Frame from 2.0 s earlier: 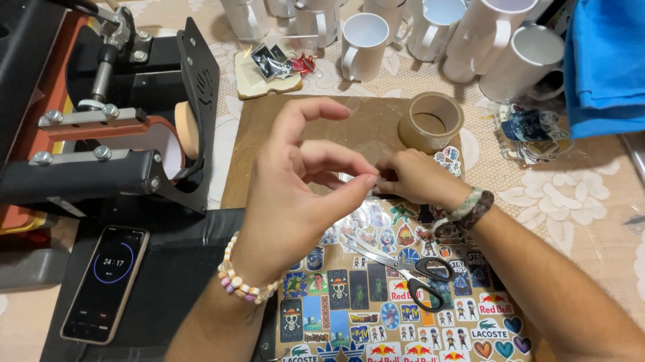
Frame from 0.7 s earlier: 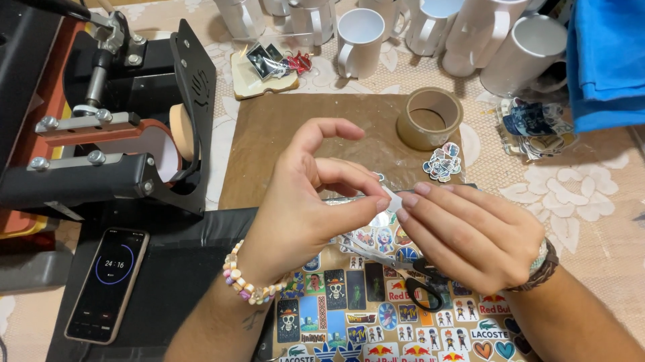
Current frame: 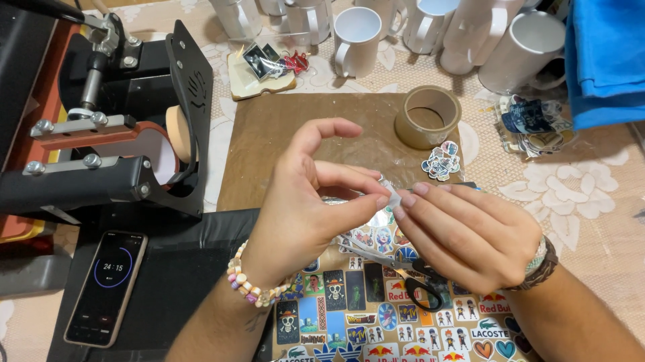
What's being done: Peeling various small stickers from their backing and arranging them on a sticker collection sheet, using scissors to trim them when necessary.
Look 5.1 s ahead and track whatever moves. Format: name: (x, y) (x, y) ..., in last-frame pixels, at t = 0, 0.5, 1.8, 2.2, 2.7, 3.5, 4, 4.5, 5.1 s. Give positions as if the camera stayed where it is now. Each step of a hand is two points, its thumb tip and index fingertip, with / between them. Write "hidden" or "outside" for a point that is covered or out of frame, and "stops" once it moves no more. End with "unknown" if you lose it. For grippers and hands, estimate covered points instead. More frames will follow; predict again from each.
small white-backed sticker: (392, 197) (395, 194) (442, 148) (439, 151) hidden hidden hidden hidden hidden
small rounded white-backed sticker: hidden hidden hidden hidden hidden hidden (341, 174) (341, 169) (349, 162)
small piece of clear tape: hidden hidden (380, 169) (386, 168) (392, 176) (397, 171) (386, 159) (370, 165) (367, 169)
left hand: (389, 198)/(360, 136) (390, 198)/(363, 134) (374, 174)/(371, 167) (376, 174)/(377, 170) (384, 181)/(384, 174) (381, 172)/(384, 155) (336, 180)/(339, 161) (341, 173)/(339, 166) (343, 162)/(352, 155)
right hand: (404, 221)/(397, 210) (412, 213)/(397, 204) (445, 154)/(445, 153) (437, 156)/(447, 153) (403, 191)/(399, 180) (407, 171)/(411, 181) (396, 167)/(393, 162) (382, 175)/(378, 167) (377, 169)/(380, 149)

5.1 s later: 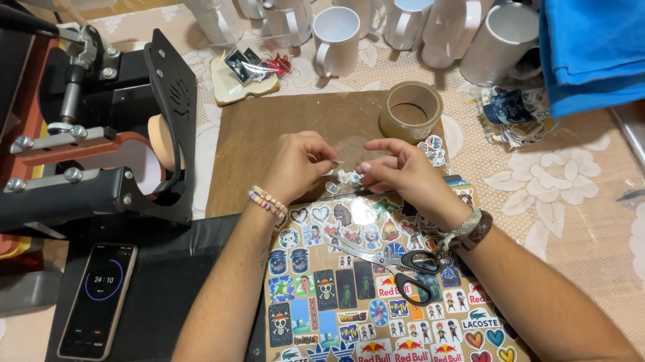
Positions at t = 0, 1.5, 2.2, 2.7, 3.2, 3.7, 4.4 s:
small rounded white-backed sticker: (337, 163) (370, 154) (375, 153) (377, 153) (373, 151) (429, 125) (429, 153)
small piece of clear tape: (354, 169) (371, 155) (375, 153) (376, 153) (383, 150) (429, 124) hidden
left hand: (331, 163)/(338, 156) (367, 154)/(369, 152) (374, 157)/(374, 151) (373, 160)/(372, 151) (364, 152)/(369, 150) (360, 149)/(364, 132) (242, 230)/(245, 221)
right hand: (364, 169)/(367, 148) (375, 153)/(371, 159) (377, 155)/(378, 158) (374, 156)/(383, 156) (391, 142)/(381, 150) (439, 122)/(441, 122) (446, 155)/(446, 150)

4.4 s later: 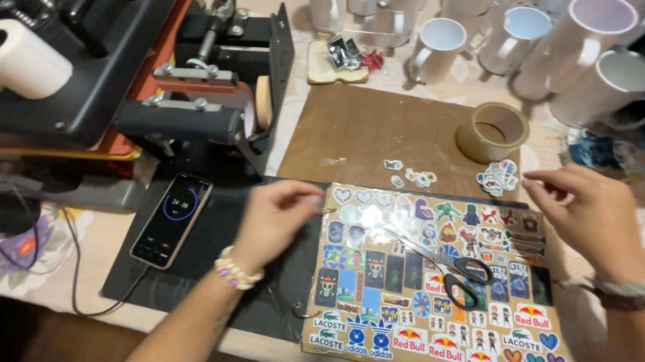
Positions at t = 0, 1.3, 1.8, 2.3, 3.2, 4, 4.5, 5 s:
black-handled scissors: (443, 266) (437, 271) (447, 259) (462, 309) (461, 305) (478, 267) (475, 262) (479, 292)
strip of clear tape: hidden (250, 202) (342, 218) (420, 245) (435, 248) (374, 128) (398, 138) (389, 127)
left hand: (319, 203)/(323, 195) (241, 202)/(239, 200) (333, 224)/(334, 222) (400, 249)/(402, 245) (414, 251)/(407, 254) (399, 228)/(371, 144) (414, 225)/(397, 149) (424, 216)/(386, 144)
right hand: (526, 186)/(526, 180) (453, 300)/(444, 271) (469, 296)/(470, 250) outside/(434, 309) (422, 342)/(441, 324) (520, 279)/(499, 257) (518, 274)/(496, 252) (442, 326)/(460, 298)

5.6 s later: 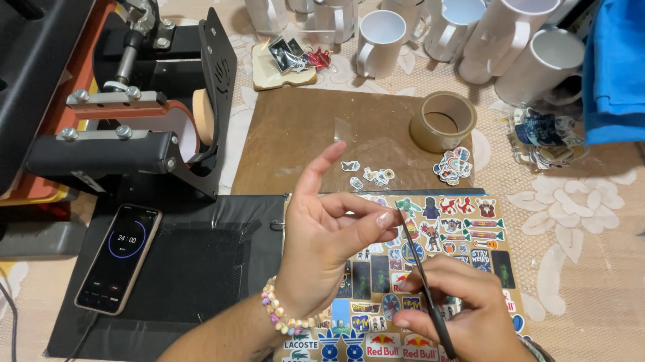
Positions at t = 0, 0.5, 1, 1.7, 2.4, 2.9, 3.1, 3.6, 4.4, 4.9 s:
black-handled scissors: (425, 287) (426, 285) (438, 272) (429, 264) (415, 262) stops
small oval white-backed sticker: (356, 183) (356, 183) (356, 183) (356, 183) (356, 183) (354, 185) (359, 179) (367, 175) (390, 221) (392, 218)
strip of clear tape: (343, 130) (349, 137) (316, 135) (323, 115) (301, 118) (293, 120) (297, 122) (318, 125) (327, 117) (322, 116)
left hand: (389, 220)/(347, 150) (390, 222)/(352, 156) (364, 224)/(322, 153) (371, 222)/(324, 133) (358, 212)/(305, 134) (340, 203)/(298, 136) (342, 201)/(302, 137) (358, 205)/(322, 140) (384, 219)/(328, 133) (382, 221)/(324, 134)
right hand: (395, 321)/(408, 294) (394, 318)/(410, 293) (414, 295)/(433, 271) (444, 273)/(446, 250) (368, 195)/(365, 192) (358, 191)/(357, 182) (357, 181)/(361, 178) (383, 177)/(378, 173) (397, 237)/(397, 240) (397, 210)/(394, 205)

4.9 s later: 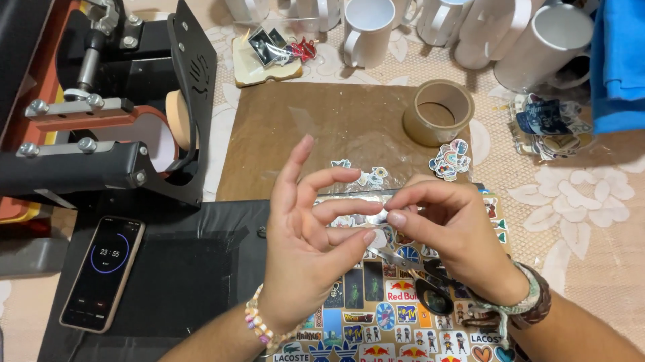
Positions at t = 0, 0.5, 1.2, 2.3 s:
small oval white-backed sticker: (378, 239) (379, 238) (365, 213) (338, 218)
strip of clear tape: (300, 121) (307, 122) (289, 114) (249, 114)
left hand: (372, 234)/(305, 140) (376, 235)/(310, 142) (361, 212)/(297, 131) (339, 206)/(260, 131)
right hand: (390, 217)/(386, 212) (390, 215)/(395, 219) (378, 220)/(397, 187) (357, 221)/(363, 225)

